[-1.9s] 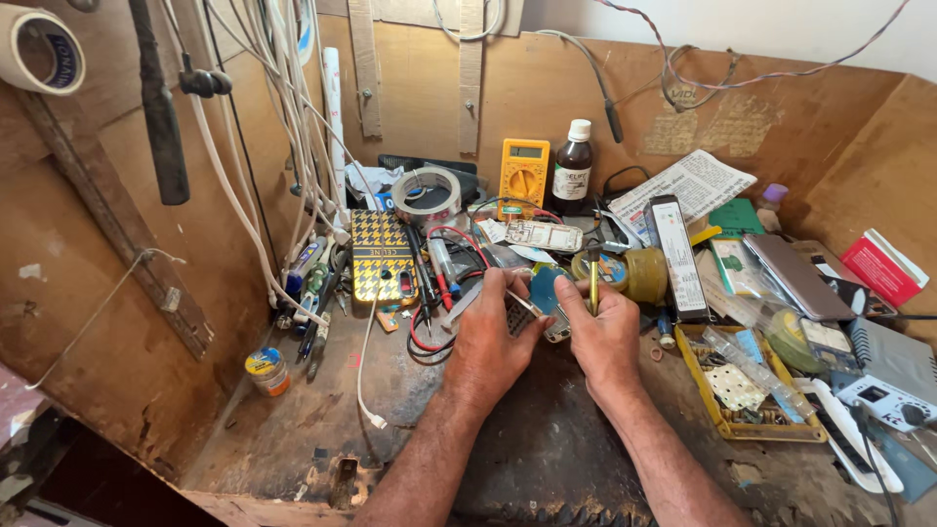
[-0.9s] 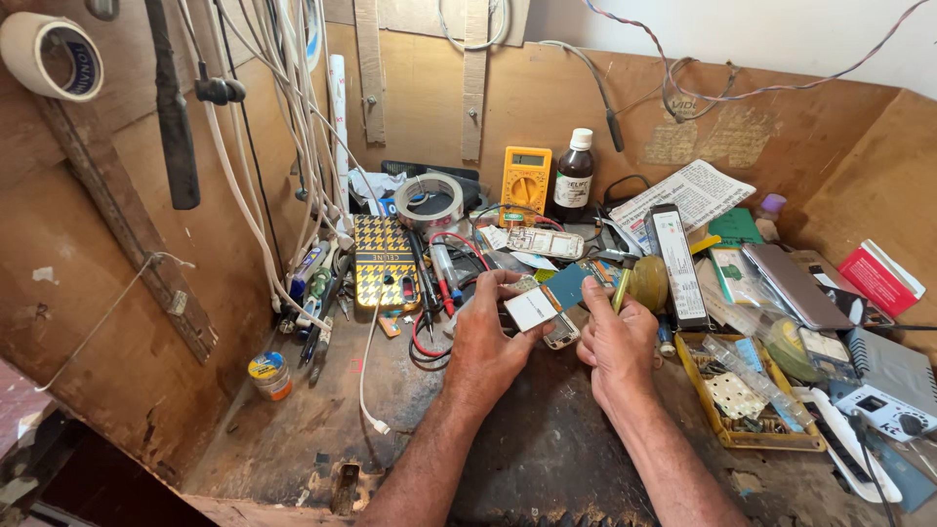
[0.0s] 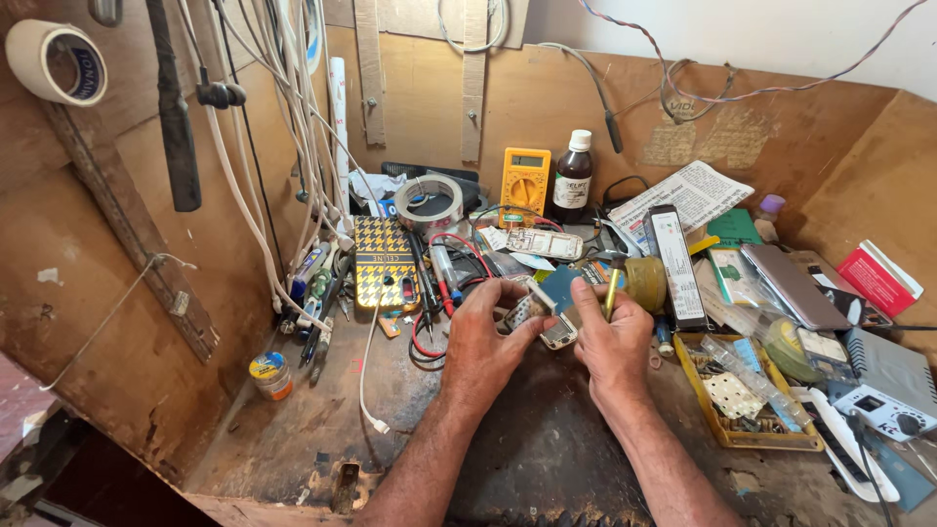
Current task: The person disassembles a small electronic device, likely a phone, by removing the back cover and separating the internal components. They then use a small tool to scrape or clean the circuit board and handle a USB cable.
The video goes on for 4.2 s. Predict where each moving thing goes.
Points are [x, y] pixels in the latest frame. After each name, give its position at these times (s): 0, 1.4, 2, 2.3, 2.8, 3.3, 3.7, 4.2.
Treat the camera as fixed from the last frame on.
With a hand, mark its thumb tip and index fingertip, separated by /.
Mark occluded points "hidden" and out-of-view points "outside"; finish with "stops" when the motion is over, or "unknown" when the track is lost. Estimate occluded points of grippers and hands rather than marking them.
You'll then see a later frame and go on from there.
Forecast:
blue phone circuit board with screen: [561, 287] [543, 321] [545, 322] [542, 325] [485, 272] stops
small yellow screwdriver: [611, 291] [605, 290] [604, 292] [598, 295] [589, 303] [581, 296] [581, 302] [580, 310]
silver phone front cover with keypad: [548, 325] [548, 325] [541, 316] [538, 312] [534, 306] [548, 292] [529, 288] [555, 305]
lime green phone housing: hidden [528, 286] [528, 286] [528, 286] [528, 286] [528, 286] [535, 280] [562, 310]
left hand: [551, 323]/[521, 297] [531, 316]/[536, 304] [567, 343]/[532, 290] [561, 344]/[530, 293] [489, 277]/[482, 254] [483, 274]/[481, 253] [473, 275]/[473, 256] [487, 278]/[483, 257]
right hand: [580, 285]/[581, 301] [583, 285]/[577, 305] [581, 286]/[571, 304] [574, 287]/[568, 311] [548, 305]/[577, 307] [536, 307]/[575, 306] [511, 309]/[563, 304] [558, 332]/[589, 327]

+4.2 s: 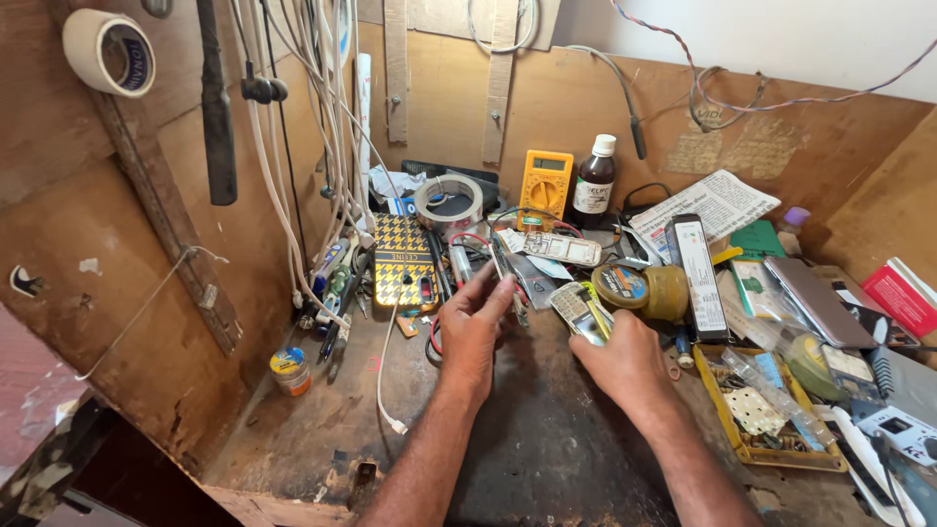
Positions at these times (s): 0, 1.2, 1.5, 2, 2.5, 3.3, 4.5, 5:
blue phone circuit board with screen: [507, 277] [519, 289] [525, 288] [527, 292] [543, 300] [543, 307] [522, 301] [522, 307]
small yellow screwdriver: [599, 316] [603, 276] [589, 316] [588, 321] [573, 331] [584, 325] [613, 305] [579, 326]
silver phone front cover with keypad: [575, 310] [543, 278] stops
lime green phone housing: [590, 318] [559, 281] stops
left hand: [509, 281]/[504, 260] [520, 292]/[529, 277] [524, 298]/[528, 273] [525, 294]/[522, 268] [538, 310]/[529, 275] [536, 306]/[528, 272] [501, 290]/[512, 270] [493, 285]/[510, 270]
right hand: [577, 338]/[608, 334] [567, 273]/[586, 268] [543, 326]/[550, 303] [553, 325]/[553, 307] [550, 325]/[555, 319] [568, 316]/[577, 325] [580, 291]/[589, 285] [533, 343]/[550, 310]

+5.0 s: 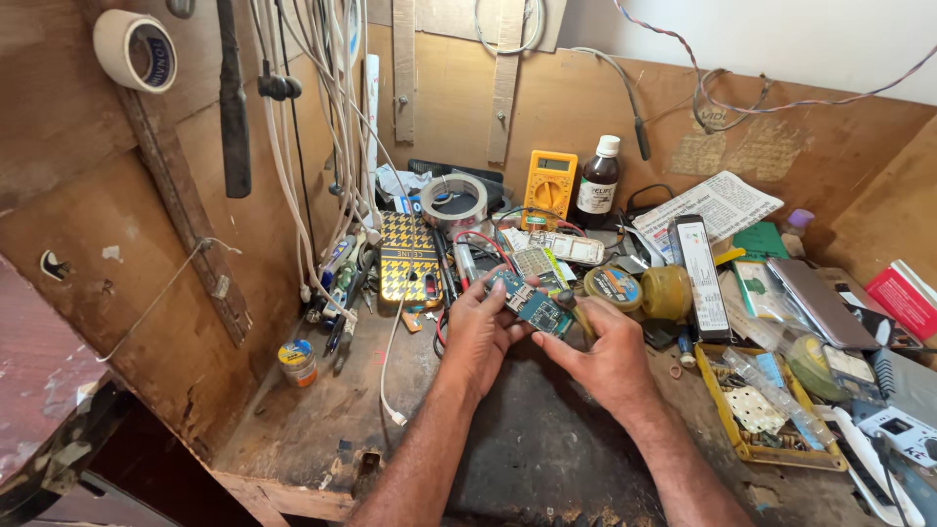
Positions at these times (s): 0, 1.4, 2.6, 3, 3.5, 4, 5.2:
blue phone circuit board with screen: [527, 303] [568, 300] [499, 265] [497, 267] [534, 271] [574, 329] [566, 323]
small yellow screwdriver: [583, 322] [635, 294] [617, 280] [554, 297] [629, 286] [617, 312] [593, 321]
left hand: [499, 281]/[515, 267] [542, 308]/[545, 284] [494, 284]/[480, 260] [490, 284]/[480, 260] [512, 290]/[508, 263] [547, 346]/[547, 313] [538, 341]/[534, 292]
right hand: [538, 339]/[555, 306] [599, 300]/[601, 279] [584, 285]/[589, 275] [545, 310]/[569, 302] [596, 281]/[616, 278] [598, 304]/[613, 313] [591, 325]/[598, 315]

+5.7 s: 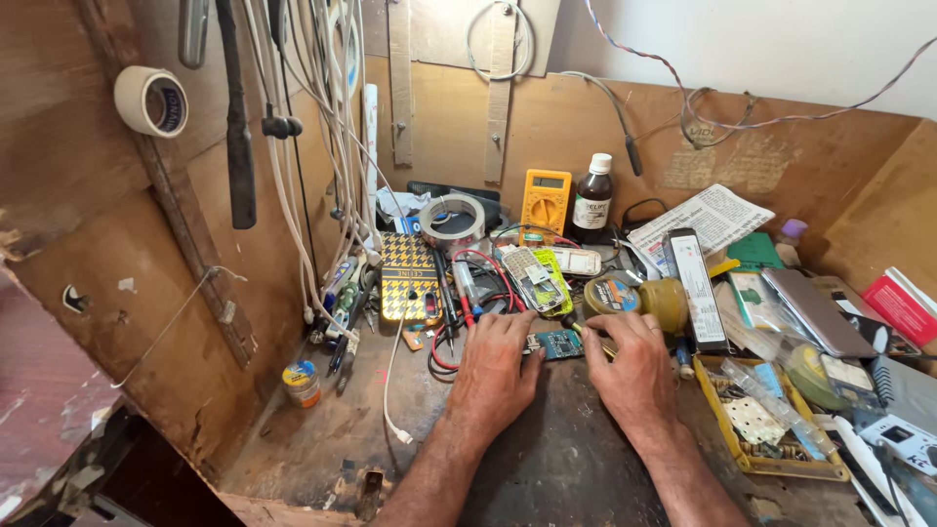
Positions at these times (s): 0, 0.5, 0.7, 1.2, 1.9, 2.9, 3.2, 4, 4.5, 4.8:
small purple and white glue tube: hidden hidden hidden hidden hidden [587, 302] [579, 307] [562, 322] stops
left hand: [539, 353]/[532, 311] [470, 330]/[483, 294] [422, 328]/[414, 293] [354, 295]/[347, 288] [409, 314]/[407, 294] [563, 333]/[565, 332] [561, 290]/[567, 274] [549, 273]/[561, 280] [538, 281]/[543, 284] [543, 282]/[542, 289]
right hand: [586, 334]/[593, 324] [578, 335]/[583, 324] [582, 333]/[585, 323] [582, 334]/[586, 325] [585, 332]/[588, 326] [577, 327]/[577, 322] [569, 332]/[579, 315] [571, 330]/[550, 342] [565, 333]/[560, 342] [564, 334]/[563, 335]

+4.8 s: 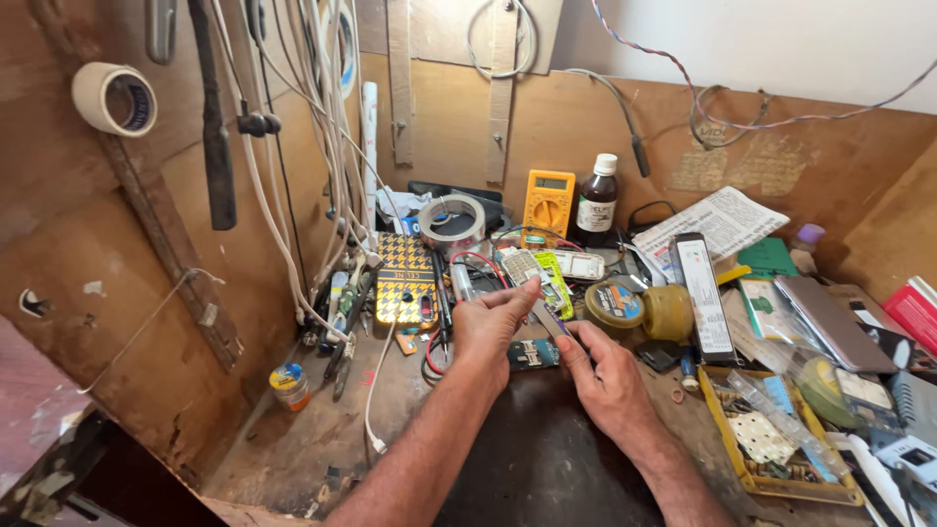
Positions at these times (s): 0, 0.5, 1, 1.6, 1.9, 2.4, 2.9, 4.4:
small purple and white glue tube: [550, 322] [547, 322] [550, 319] [552, 316] [560, 312] [561, 311] [569, 311] [561, 307]
left hand: [538, 282]/[537, 290] [540, 283]/[523, 290] [545, 275]/[530, 267] [511, 284]/[504, 288] [421, 370]/[409, 352] [360, 325]/[359, 298] [377, 319]/[361, 289] [364, 318]/[367, 312]

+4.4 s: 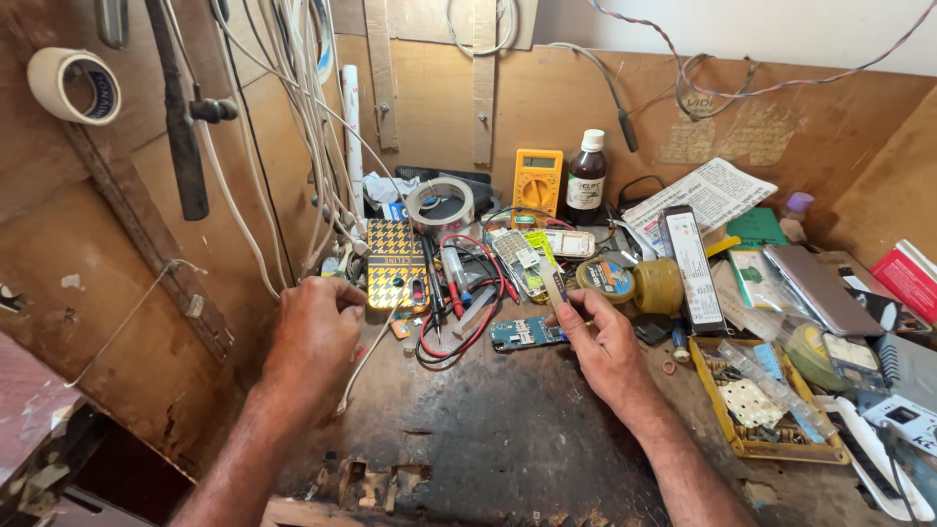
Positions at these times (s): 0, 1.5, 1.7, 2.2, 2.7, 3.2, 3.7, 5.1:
small purple and white glue tube: [555, 288] [548, 294] [546, 295] [546, 298] [543, 300] [541, 303] [550, 295] [549, 308]
left hand: [358, 308]/[361, 301] [505, 300]/[504, 296] [505, 287]/[509, 291] [507, 269]/[512, 272] [516, 267]/[514, 270] [517, 274]/[518, 273] [530, 263]/[528, 268] [524, 264]/[529, 270]
right hand: [561, 307]/[556, 304] [556, 313]/[558, 309] [555, 315]/[559, 314] [555, 316]/[560, 314] [553, 319]/[560, 315] [556, 321]/[553, 325] [560, 315]/[556, 312] [561, 315]/[549, 334]

